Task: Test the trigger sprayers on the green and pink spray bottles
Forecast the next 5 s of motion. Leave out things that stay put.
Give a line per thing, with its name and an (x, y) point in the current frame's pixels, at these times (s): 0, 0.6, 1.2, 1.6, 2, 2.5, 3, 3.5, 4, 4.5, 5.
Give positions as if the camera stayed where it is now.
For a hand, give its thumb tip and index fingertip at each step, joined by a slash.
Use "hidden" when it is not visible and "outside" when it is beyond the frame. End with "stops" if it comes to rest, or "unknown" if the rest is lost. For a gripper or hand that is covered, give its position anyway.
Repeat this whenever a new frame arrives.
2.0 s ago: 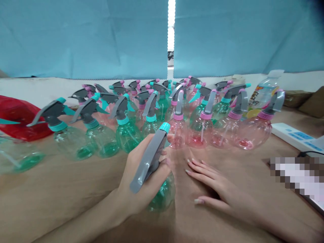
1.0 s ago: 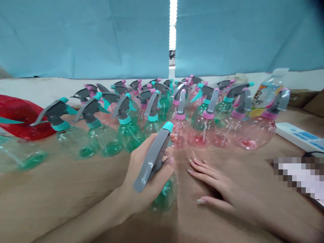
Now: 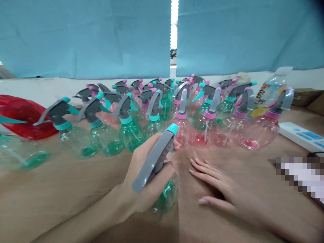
green spray bottle with grey trigger head: (160, 175) (160, 175) (161, 171) (161, 171) (161, 171) (161, 172) (160, 174) (161, 172) (161, 175) (160, 181) (91, 203)
left hand: (168, 163)/(177, 152) (170, 163)/(173, 160) (172, 157)/(178, 144) unknown

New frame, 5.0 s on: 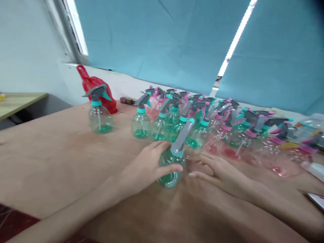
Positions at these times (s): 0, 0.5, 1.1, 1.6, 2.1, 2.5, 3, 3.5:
green spray bottle with grey trigger head: (174, 159) (113, 127) (121, 121) (121, 120) (119, 116) stops
green spray bottle with grey trigger head: (141, 119) (141, 119) (140, 121) (140, 120) (141, 120) (135, 137) (169, 169) (204, 163)
left hand: (185, 166)/(178, 150) (116, 126)/(113, 123) (120, 119)/(119, 115) (121, 115)/(118, 111) (118, 136)/(117, 132) (137, 133)/(129, 122) (188, 151)/(183, 136) (215, 149)/(219, 140)
right hand: (192, 175)/(187, 163) (136, 129)/(144, 114) (133, 117)/(139, 111) unknown

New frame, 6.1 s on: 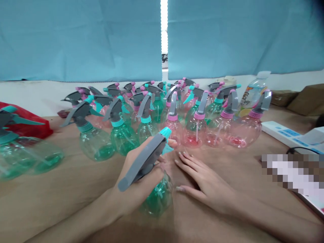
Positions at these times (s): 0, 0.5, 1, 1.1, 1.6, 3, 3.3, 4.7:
green spray bottle with grey trigger head: (152, 178) (156, 176) (160, 175) (164, 172) (166, 171) (156, 182) (155, 176) hidden
right hand: (179, 190)/(177, 161) (179, 189)/(178, 160) (179, 189)/(177, 159) (180, 185)/(177, 160) (182, 182)/(176, 159) stops

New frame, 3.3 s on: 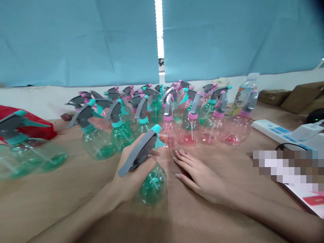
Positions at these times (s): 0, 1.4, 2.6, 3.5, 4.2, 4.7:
green spray bottle with grey trigger head: (149, 169) hidden (154, 166) stops

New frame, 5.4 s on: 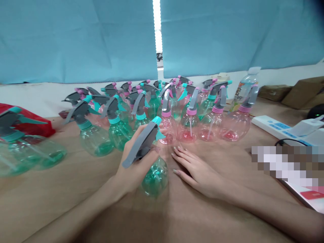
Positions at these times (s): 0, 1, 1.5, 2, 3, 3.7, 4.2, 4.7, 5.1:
left hand: (156, 148)/(158, 137) (156, 148)/(155, 146) (156, 150)/(148, 149) unknown

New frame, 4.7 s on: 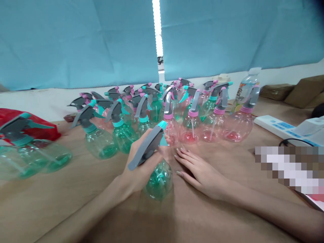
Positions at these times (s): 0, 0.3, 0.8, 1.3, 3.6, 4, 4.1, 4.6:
green spray bottle with grey trigger head: (155, 165) (156, 165) (145, 176) (44, 201) (54, 154) stops
left hand: (161, 151)/(158, 152) (161, 151)/(164, 138) (158, 174)/(143, 128) (58, 200)/(63, 180) unknown
right hand: (179, 174)/(174, 157) (179, 177)/(172, 162) (146, 201)/(153, 161) (78, 213)/(90, 168) outside/(80, 239) outside/(107, 218) outside/(114, 214) outside/(104, 221)

